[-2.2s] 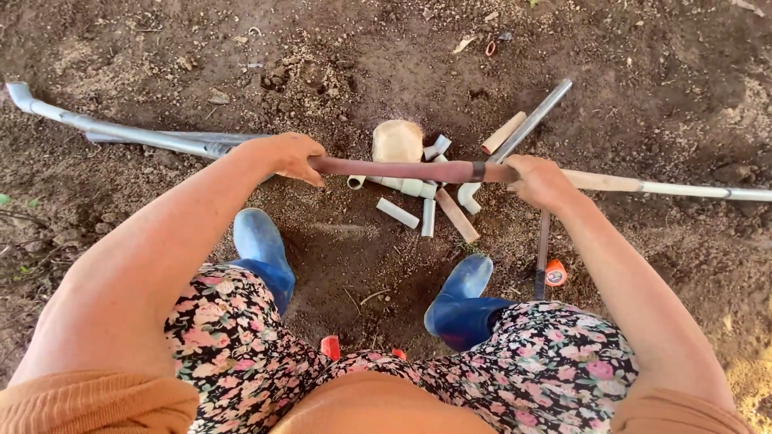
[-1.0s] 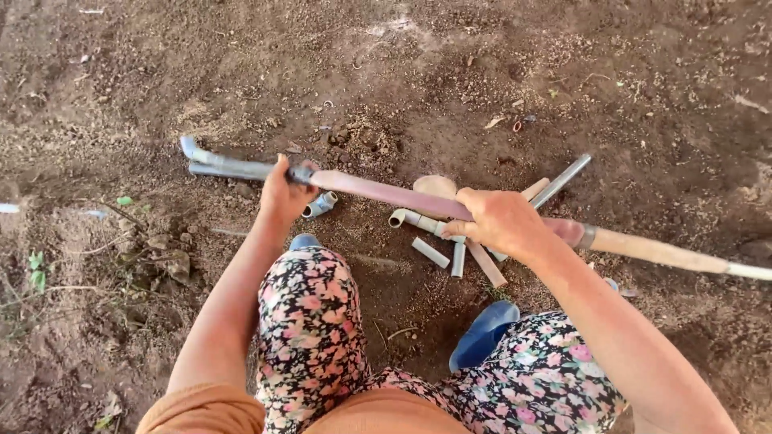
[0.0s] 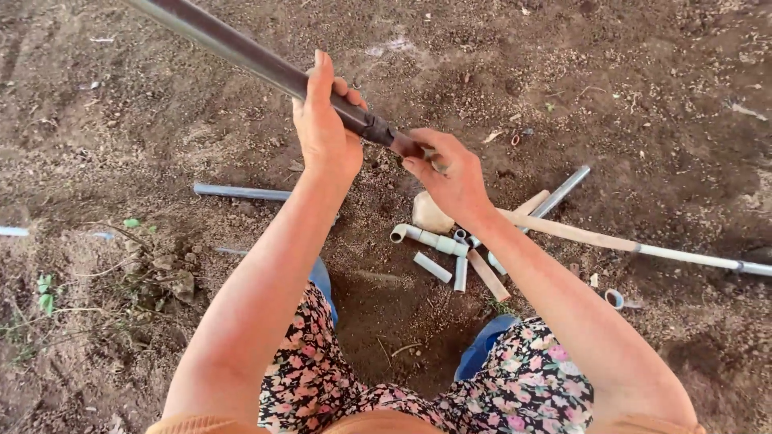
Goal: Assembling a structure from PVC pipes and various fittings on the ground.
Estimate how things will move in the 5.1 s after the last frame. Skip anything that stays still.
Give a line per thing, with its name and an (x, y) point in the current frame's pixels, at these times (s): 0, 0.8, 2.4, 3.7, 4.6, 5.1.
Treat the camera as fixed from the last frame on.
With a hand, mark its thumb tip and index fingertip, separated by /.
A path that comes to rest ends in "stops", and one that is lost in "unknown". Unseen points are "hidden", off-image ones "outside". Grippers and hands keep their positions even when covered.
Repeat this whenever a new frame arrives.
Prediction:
long joined pipe and pink hose assembly: (413, 149) (410, 160) (421, 164) (435, 204) (504, 222) (491, 236)
left hand: (318, 63)/(318, 73) (343, 68)/(341, 80) (313, 70)/(321, 81) (311, 159)/(319, 161) (387, 152)/(391, 174) (455, 194)/(446, 200)
right hand: (409, 165)/(410, 133) (415, 143)/(405, 137) (430, 158)/(426, 165) (521, 228)/(525, 225) (589, 244)/(590, 238) (522, 215)/(518, 199)

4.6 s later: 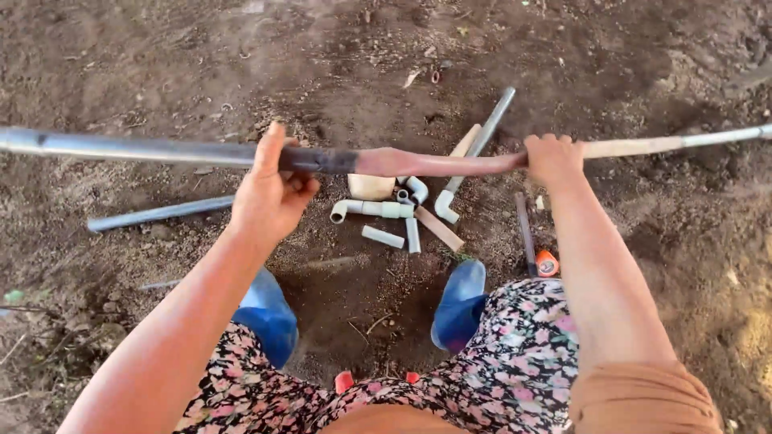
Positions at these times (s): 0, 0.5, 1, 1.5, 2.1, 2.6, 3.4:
long joined pipe and pink hose assembly: (440, 165) (425, 188) (387, 166) (386, 162) (373, 173) (368, 179) (375, 183)
left hand: (274, 123)/(293, 146) (375, 150)/(370, 157) (343, 147)/(343, 158) (340, 144)/(342, 159) outside/(14, 81) outside outside
right hand: (533, 162)/(534, 155) (452, 156)/(446, 137) (389, 198)/(389, 160) (394, 192)/(396, 156) (407, 188)/(413, 181) (411, 190)/(412, 175) (415, 191)/(414, 175)

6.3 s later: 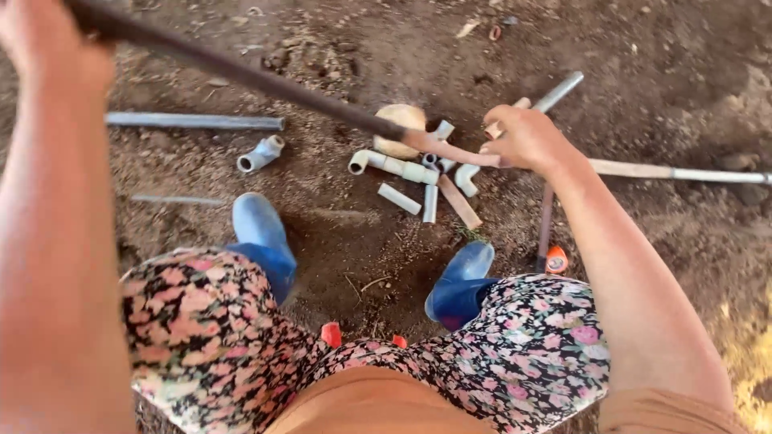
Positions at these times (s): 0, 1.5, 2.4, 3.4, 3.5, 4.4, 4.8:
long joined pipe and pink hose assembly: (446, 151) (399, 156) (422, 148) (385, 150) (383, 149) (374, 158) (374, 160)
right hand: (489, 152)/(490, 125) (419, 169)/(416, 148) (364, 157)/(368, 143) (391, 152)/(394, 145) (388, 151)/(390, 146) (409, 166)/(410, 158) (409, 167)/(413, 160)

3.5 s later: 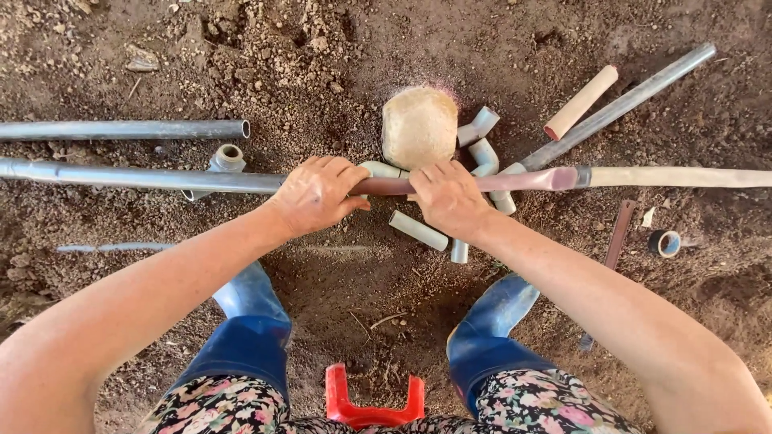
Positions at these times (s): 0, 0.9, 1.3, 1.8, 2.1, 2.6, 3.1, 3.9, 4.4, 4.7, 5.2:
long joined pipe and pink hose assembly: (401, 186) (388, 182) (388, 185) (382, 178) (380, 177) (384, 178) (387, 174) (389, 174) (387, 175) (385, 178) (380, 175)
left hand: (368, 196)/(361, 176) (329, 196)/(324, 169) (328, 194)/(324, 176) (311, 188)/(307, 166) stops
right hand: (408, 185)/(412, 176) (435, 185)/(438, 173) (436, 189)/(442, 180) (470, 179)/(470, 169) (480, 175)/(476, 163) (478, 179)/(478, 172) (497, 172)/(493, 169) (503, 181)/(508, 165) (493, 179)/(493, 164) (478, 173)/(490, 174) (438, 177)/(450, 166)

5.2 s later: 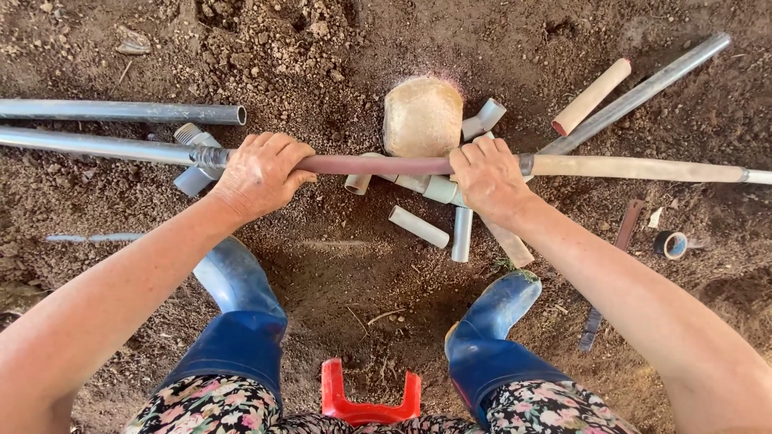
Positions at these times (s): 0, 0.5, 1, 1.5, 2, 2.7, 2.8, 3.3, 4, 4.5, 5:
long joined pipe and pink hose assembly: (386, 165) (396, 134) (411, 128) stops
left hand: (316, 175)/(309, 150) (333, 142)/(326, 122) (369, 140)/(361, 111) (363, 134)/(355, 117) (338, 134)/(326, 117) (317, 129)/(302, 117) (314, 132)/(301, 117) (300, 129)/(293, 116) (283, 137)/(271, 113) (266, 142)/(254, 107) (244, 143)/(235, 107)
right hand: (446, 169)/(459, 159) (453, 138)/(451, 129) (454, 144)/(464, 120) (457, 142)/(465, 125) (458, 141)/(467, 124) (458, 141)/(466, 125) (456, 141)/(465, 124) (458, 141)/(466, 124) (462, 138)/(468, 133) stops

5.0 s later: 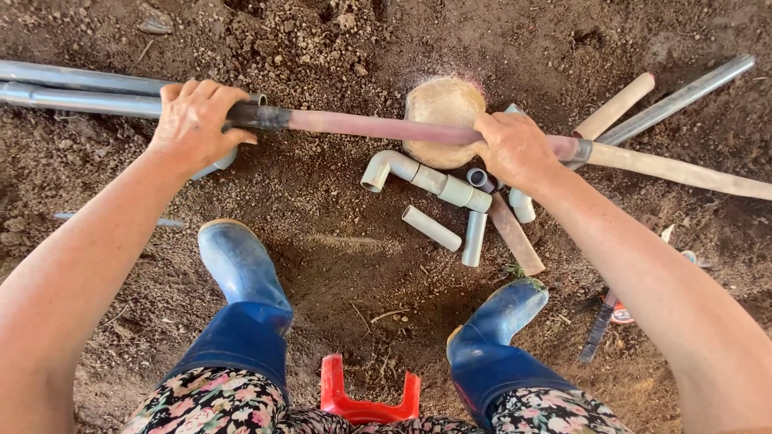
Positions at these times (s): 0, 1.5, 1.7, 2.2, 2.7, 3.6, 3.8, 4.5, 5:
long joined pipe and pink hose assembly: (425, 131) (576, 144) (581, 147) (591, 159) (562, 156) (545, 164) (540, 165) (541, 174) (528, 180)
dark gray straight PVC pipe: (127, 84) (127, 84) (127, 84) (127, 84) (127, 84) (127, 84) (127, 84) (127, 84) (248, 100)
left hand: (251, 135)/(244, 96) (234, 120)/(232, 94) (245, 146)/(241, 115) (243, 156)/(239, 133) (236, 150)/(230, 127) (245, 145)/(239, 118) (247, 148)/(240, 123) (264, 159)/(251, 124) (248, 111)/(241, 86)
right hand: (477, 144)/(483, 139) (668, 166)/(663, 158) (691, 152)/(680, 161) (716, 173)/(713, 158) (568, 153)/(563, 156) (540, 175)/(547, 171) (534, 176)/(538, 158) (534, 183)/(541, 179) (532, 195)/(538, 179)

